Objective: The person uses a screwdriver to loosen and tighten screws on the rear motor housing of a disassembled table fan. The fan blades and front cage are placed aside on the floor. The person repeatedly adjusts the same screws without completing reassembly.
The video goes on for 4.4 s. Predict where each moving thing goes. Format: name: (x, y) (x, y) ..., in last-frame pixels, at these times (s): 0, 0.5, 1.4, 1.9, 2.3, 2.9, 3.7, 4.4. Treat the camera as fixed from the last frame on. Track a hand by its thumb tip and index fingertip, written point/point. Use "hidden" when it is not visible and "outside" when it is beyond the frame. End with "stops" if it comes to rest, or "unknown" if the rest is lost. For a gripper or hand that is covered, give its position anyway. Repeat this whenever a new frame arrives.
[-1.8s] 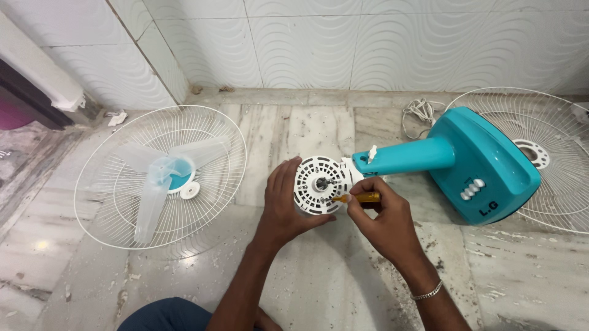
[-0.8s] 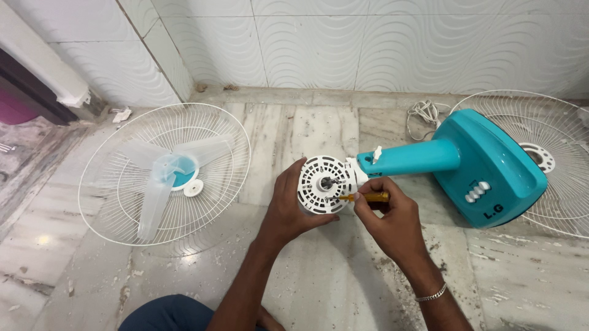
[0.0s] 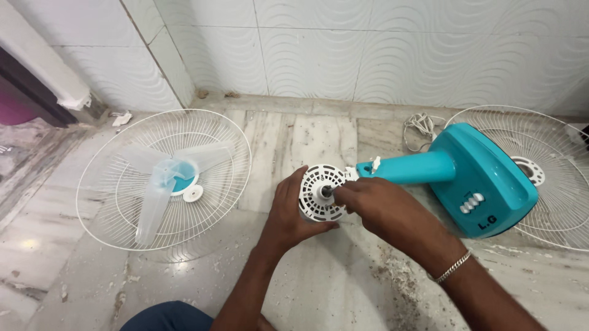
yellow-handled screwdriver: (355, 200) (359, 194) (362, 214) (359, 217) (341, 214) (382, 202) (364, 207) (363, 210)
right hand: (359, 214)/(337, 201) (363, 204)/(365, 189) (357, 214)/(357, 214) (350, 220)/(354, 214) (359, 230)/(348, 221) (385, 199)/(385, 196) (361, 210)/(360, 205) (359, 212)/(360, 207)

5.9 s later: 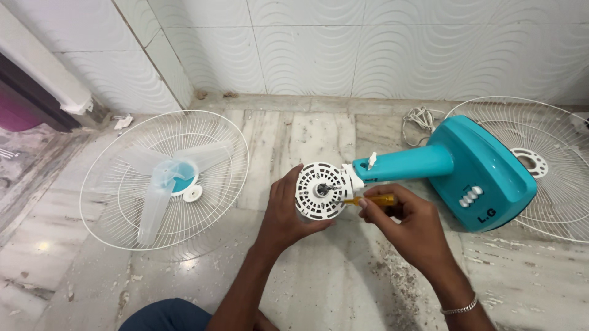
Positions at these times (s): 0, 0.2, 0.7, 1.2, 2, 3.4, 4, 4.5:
yellow-handled screwdriver: (365, 200) (365, 203) (355, 203) (353, 206) (371, 192) (357, 202) (344, 215) (357, 203)
right hand: (365, 206)/(365, 195) (364, 201)/(365, 199) (352, 204)/(354, 201) (346, 210)/(351, 204) (380, 201)/(375, 186) (355, 205)/(355, 199) (364, 223)/(339, 208) (352, 208)/(354, 198)

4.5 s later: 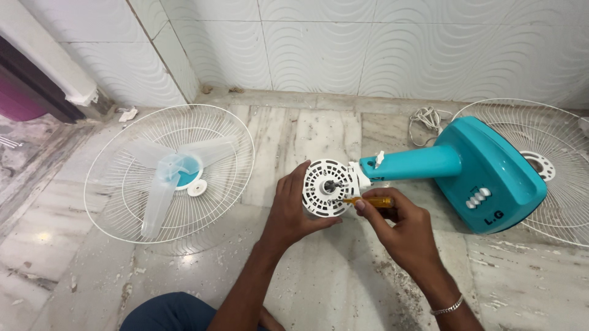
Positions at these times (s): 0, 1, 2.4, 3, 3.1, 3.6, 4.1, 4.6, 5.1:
yellow-handled screwdriver: (366, 201) (358, 208) (361, 202) (360, 202) (361, 201) (353, 220) (380, 194) (367, 202) (362, 203)
right hand: (361, 206)/(363, 197) (358, 216)/(357, 200) (356, 206)/(357, 197) (357, 206)/(357, 198) (357, 205)/(358, 197) (366, 224)/(341, 213) (380, 199)/(380, 189) (365, 200)/(365, 200) (358, 202)/(358, 199)

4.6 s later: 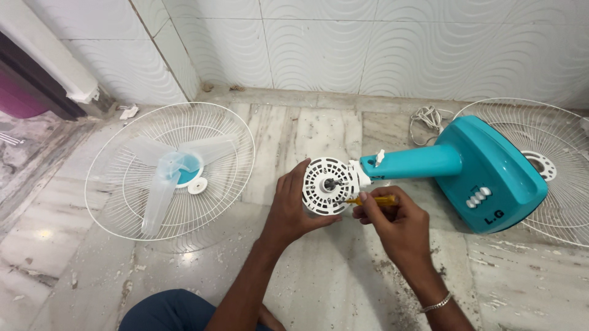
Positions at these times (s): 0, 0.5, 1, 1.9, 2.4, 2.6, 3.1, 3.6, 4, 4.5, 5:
yellow-handled screwdriver: (367, 200) (362, 201) (363, 200) (382, 192) (369, 198) (363, 199) (361, 201) (365, 209) (388, 187) (363, 201) (362, 202)
right hand: (365, 198)/(365, 198) (358, 200)/(358, 197) (357, 201)/(358, 197) (382, 200)/(383, 187) (366, 202)/(369, 192) (359, 205)/(363, 193) (356, 207)/(361, 196) (372, 215)/(352, 197) (390, 188)/(390, 178) (359, 201)/(364, 200) (354, 206)/(360, 199)

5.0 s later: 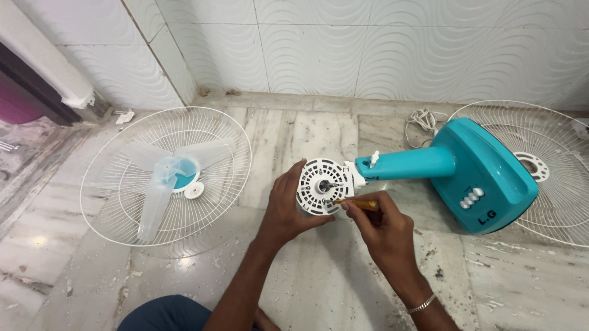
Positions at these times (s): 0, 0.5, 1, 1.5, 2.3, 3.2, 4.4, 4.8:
yellow-handled screwdriver: (356, 204) (360, 206) (361, 202) (357, 204) (347, 210) (356, 202) (373, 193) (359, 202)
right hand: (349, 208)/(355, 201) (363, 214)/(354, 197) (354, 203)/(360, 197) (350, 202)/(356, 205) (353, 219)/(342, 201) (350, 205)/(356, 201) (372, 201)/(377, 188) (354, 206)/(361, 198)

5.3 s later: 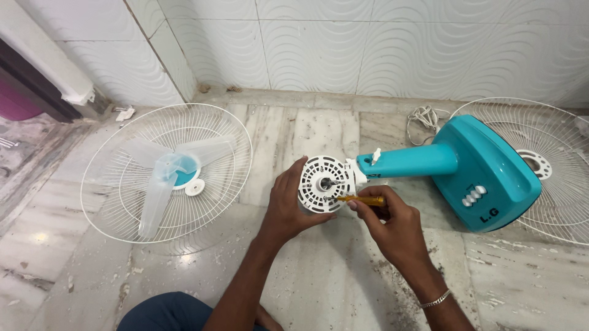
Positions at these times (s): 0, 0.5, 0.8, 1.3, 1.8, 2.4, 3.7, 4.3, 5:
right hand: (354, 206)/(360, 196) (355, 208)/(363, 201) (357, 208)/(363, 198) (364, 213)/(356, 198) (349, 211)/(358, 201) (349, 211)/(357, 200) (354, 207)/(357, 202) stops

